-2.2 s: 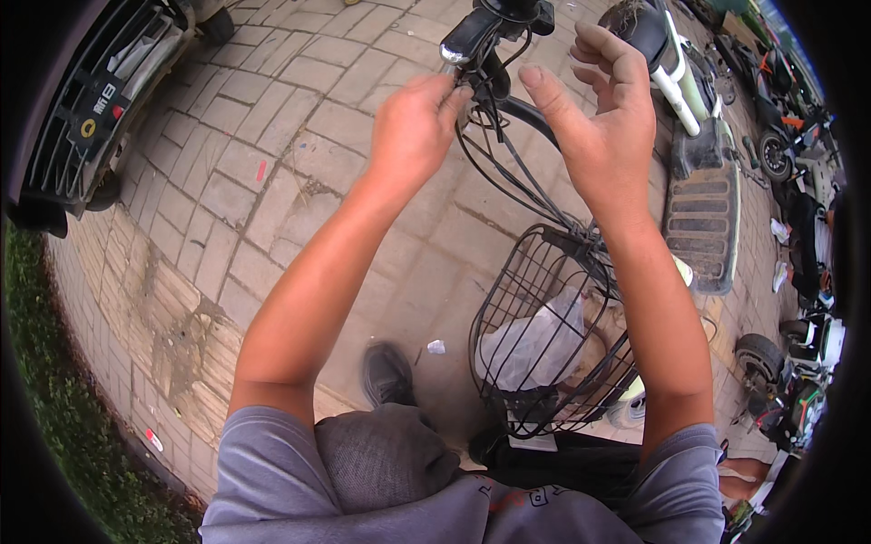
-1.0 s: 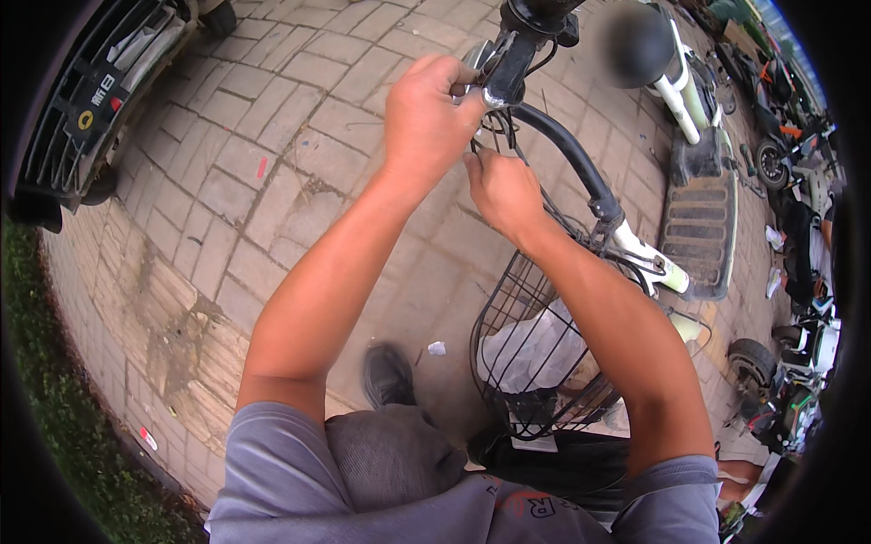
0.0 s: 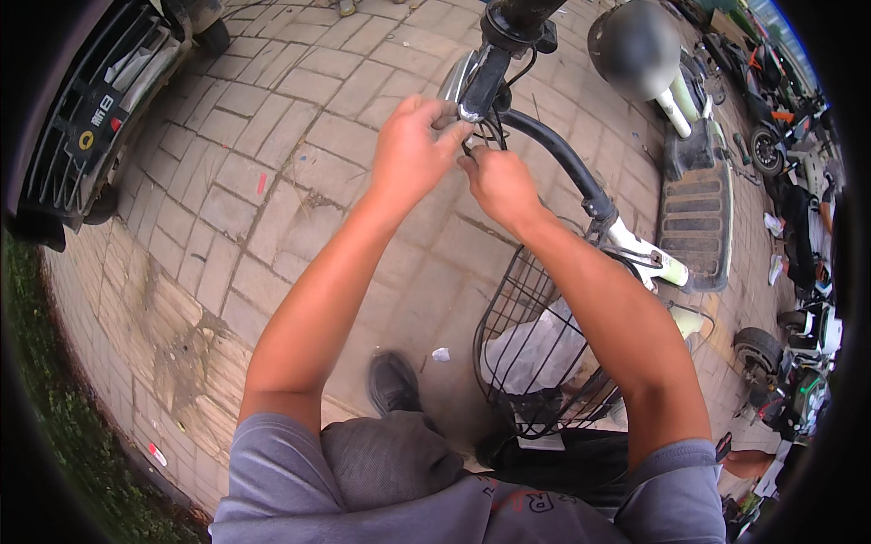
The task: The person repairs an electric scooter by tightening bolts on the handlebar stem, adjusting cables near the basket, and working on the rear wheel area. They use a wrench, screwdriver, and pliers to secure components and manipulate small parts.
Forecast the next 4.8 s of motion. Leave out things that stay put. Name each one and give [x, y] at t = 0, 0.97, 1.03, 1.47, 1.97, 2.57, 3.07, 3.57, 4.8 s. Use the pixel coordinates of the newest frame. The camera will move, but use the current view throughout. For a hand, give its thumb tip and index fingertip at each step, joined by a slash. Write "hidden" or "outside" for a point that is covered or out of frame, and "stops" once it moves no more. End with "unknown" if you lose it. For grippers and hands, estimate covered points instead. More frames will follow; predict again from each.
pale green and white electric scooter: [660, 256] [688, 228] stops
black brake cable: [470, 150] [567, 240] [561, 238] [595, 239] [590, 233] [587, 241] [704, 286] stops
left hand: [464, 124]/[452, 105] [490, 178]/[488, 197] [487, 176]/[488, 195] [478, 166]/[485, 189] [479, 159]/[479, 178] [491, 159]/[496, 181] [505, 281]/[497, 310] unknown
right hand: [462, 163]/[477, 173] [643, 278]/[644, 265] [632, 281]/[633, 270] [621, 264]/[623, 259] [610, 254]/[621, 247] [626, 263]/[627, 260] [622, 334]/[620, 324] unknown

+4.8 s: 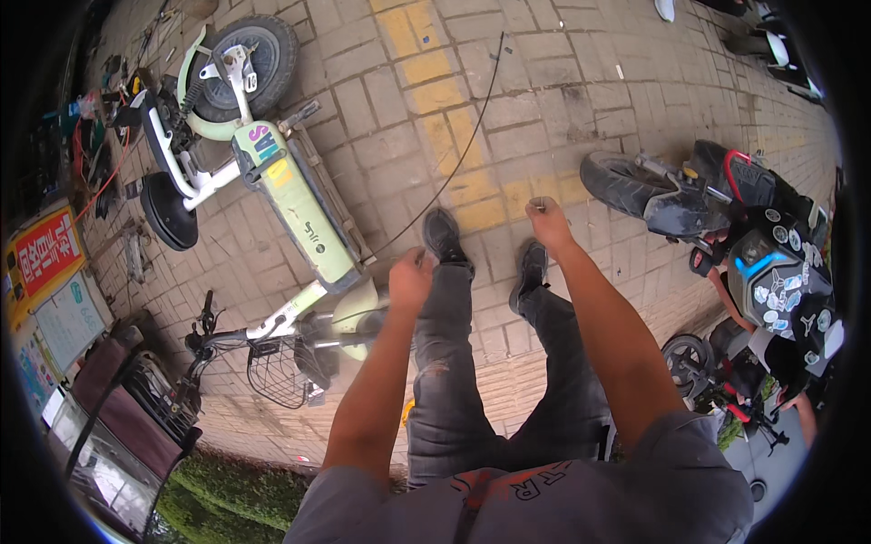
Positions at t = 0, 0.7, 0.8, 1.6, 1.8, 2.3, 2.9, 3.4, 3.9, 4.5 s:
black brake cable: [460, 160] [478, 152] [478, 153] [495, 249] [488, 282] [486, 283] [486, 269] [486, 253] [476, 256] [450, 272]
left hand: [430, 255]/[420, 248] [448, 234]/[445, 240] [453, 240]/[448, 245] [380, 239]/[379, 231] [377, 238]/[379, 232] [368, 235]/[373, 231] [387, 251]/[396, 240] [392, 251]/[400, 245] [373, 249]/[382, 249] [371, 239]/[378, 239]
right hand: [524, 199]/[529, 200] [446, 42]/[446, 52] [435, 23]/[435, 34] [413, 234]/[422, 242] [412, 257]/[423, 264] [402, 253]/[414, 260] [356, 227]/[359, 236] [358, 226]/[368, 225] [339, 207]/[343, 207] [398, 257]/[401, 258]

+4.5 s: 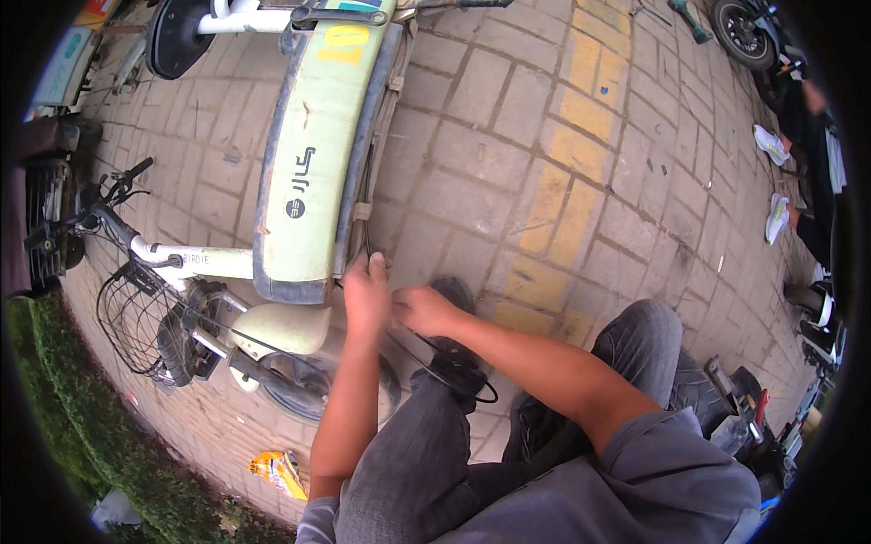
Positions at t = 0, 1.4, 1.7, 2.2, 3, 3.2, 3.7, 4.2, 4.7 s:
black brake cable: [442, 374] [378, 247] [397, 277] [424, 309] [378, 263] [364, 246] [379, 255] [383, 265] [384, 186]
left hand: [377, 258]/[384, 266] [384, 256]/[396, 266] [371, 240]/[390, 252] [365, 237]/[381, 242] [387, 289]/[415, 290] [371, 265]/[396, 266] [401, 290]/[422, 295] [413, 311]/[390, 278] [383, 293]/[391, 284]
right hand: [391, 310]/[394, 312] [396, 284]/[399, 296] [398, 283]/[402, 290] [440, 124]/[443, 139] [407, 14]/[413, 8] outside outside [419, 3]/[424, 11] outside

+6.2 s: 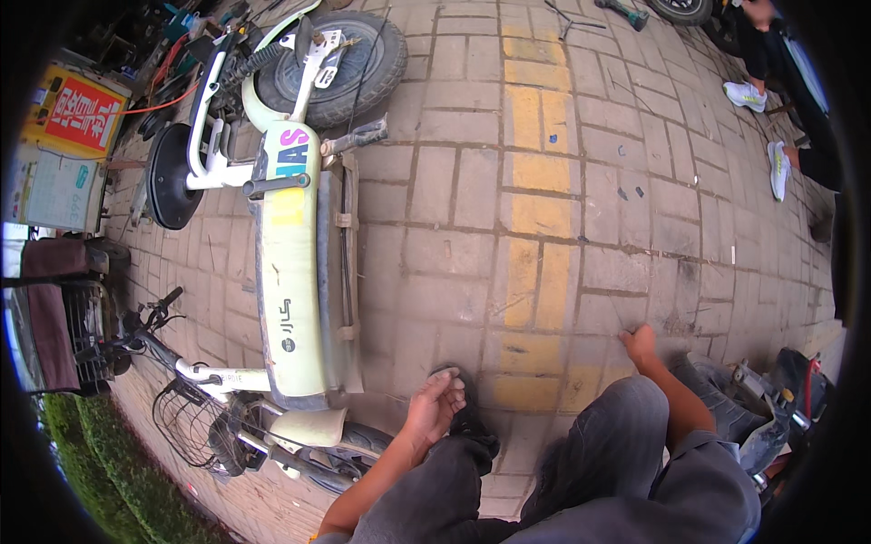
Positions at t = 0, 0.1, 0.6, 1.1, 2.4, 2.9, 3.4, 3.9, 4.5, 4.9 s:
left hand: [445, 373]/[455, 372] [446, 373]/[456, 371] [424, 333]/[438, 332] unknown
right hand: [620, 335]/[630, 335] [620, 336]/[630, 335] [643, 323]/[645, 328] unknown

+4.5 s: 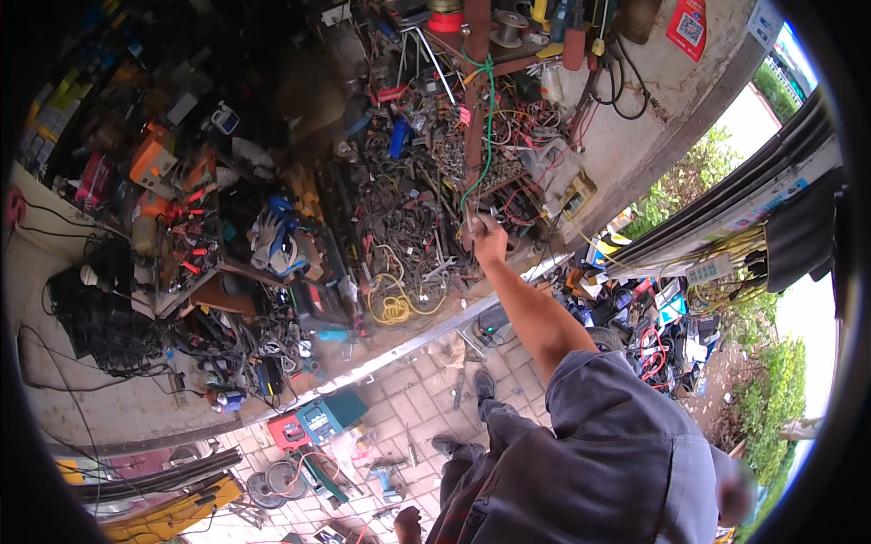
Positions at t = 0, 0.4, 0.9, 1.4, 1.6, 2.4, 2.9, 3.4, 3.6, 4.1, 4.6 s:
left hand: [416, 515]/[417, 513] [414, 505]/[416, 501] [422, 508]/[425, 506] [431, 515]/[433, 511] [435, 523]/[437, 519] outside outside outside outside outside outside
right hand: [476, 219]/[475, 217] [479, 159]/[482, 161] [482, 169]/[484, 168] [465, 153]/[484, 152] [500, 239]/[516, 232] [483, 477]/[490, 474] outside outside outside outside outside

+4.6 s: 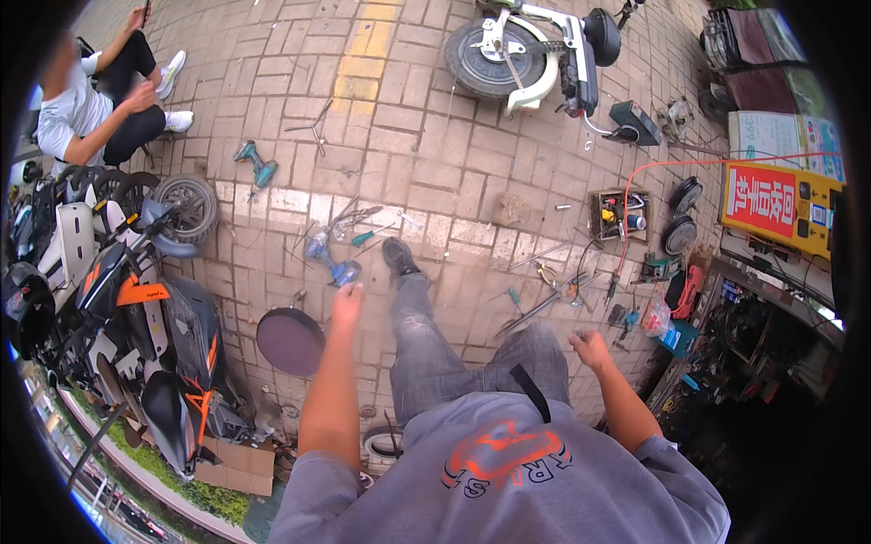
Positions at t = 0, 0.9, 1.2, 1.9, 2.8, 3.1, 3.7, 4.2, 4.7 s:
pale green and white electric scooter: [531, 48] [531, 48] [531, 48] [531, 48] [531, 48] [531, 48] outside outside outside
metal pliers: [357, 216] [366, 215] [374, 184] [498, 32] outside outside outside outside outside
left hand: [358, 284]/[361, 289] [361, 221]/[360, 214] [377, 192]/[369, 185] outside outside outside outside outside outside
right hand: [571, 336]/[573, 342] [405, 224]/[407, 225] [415, 222]/[417, 222] [491, 47]/[504, 56] outside outside outside outside outside

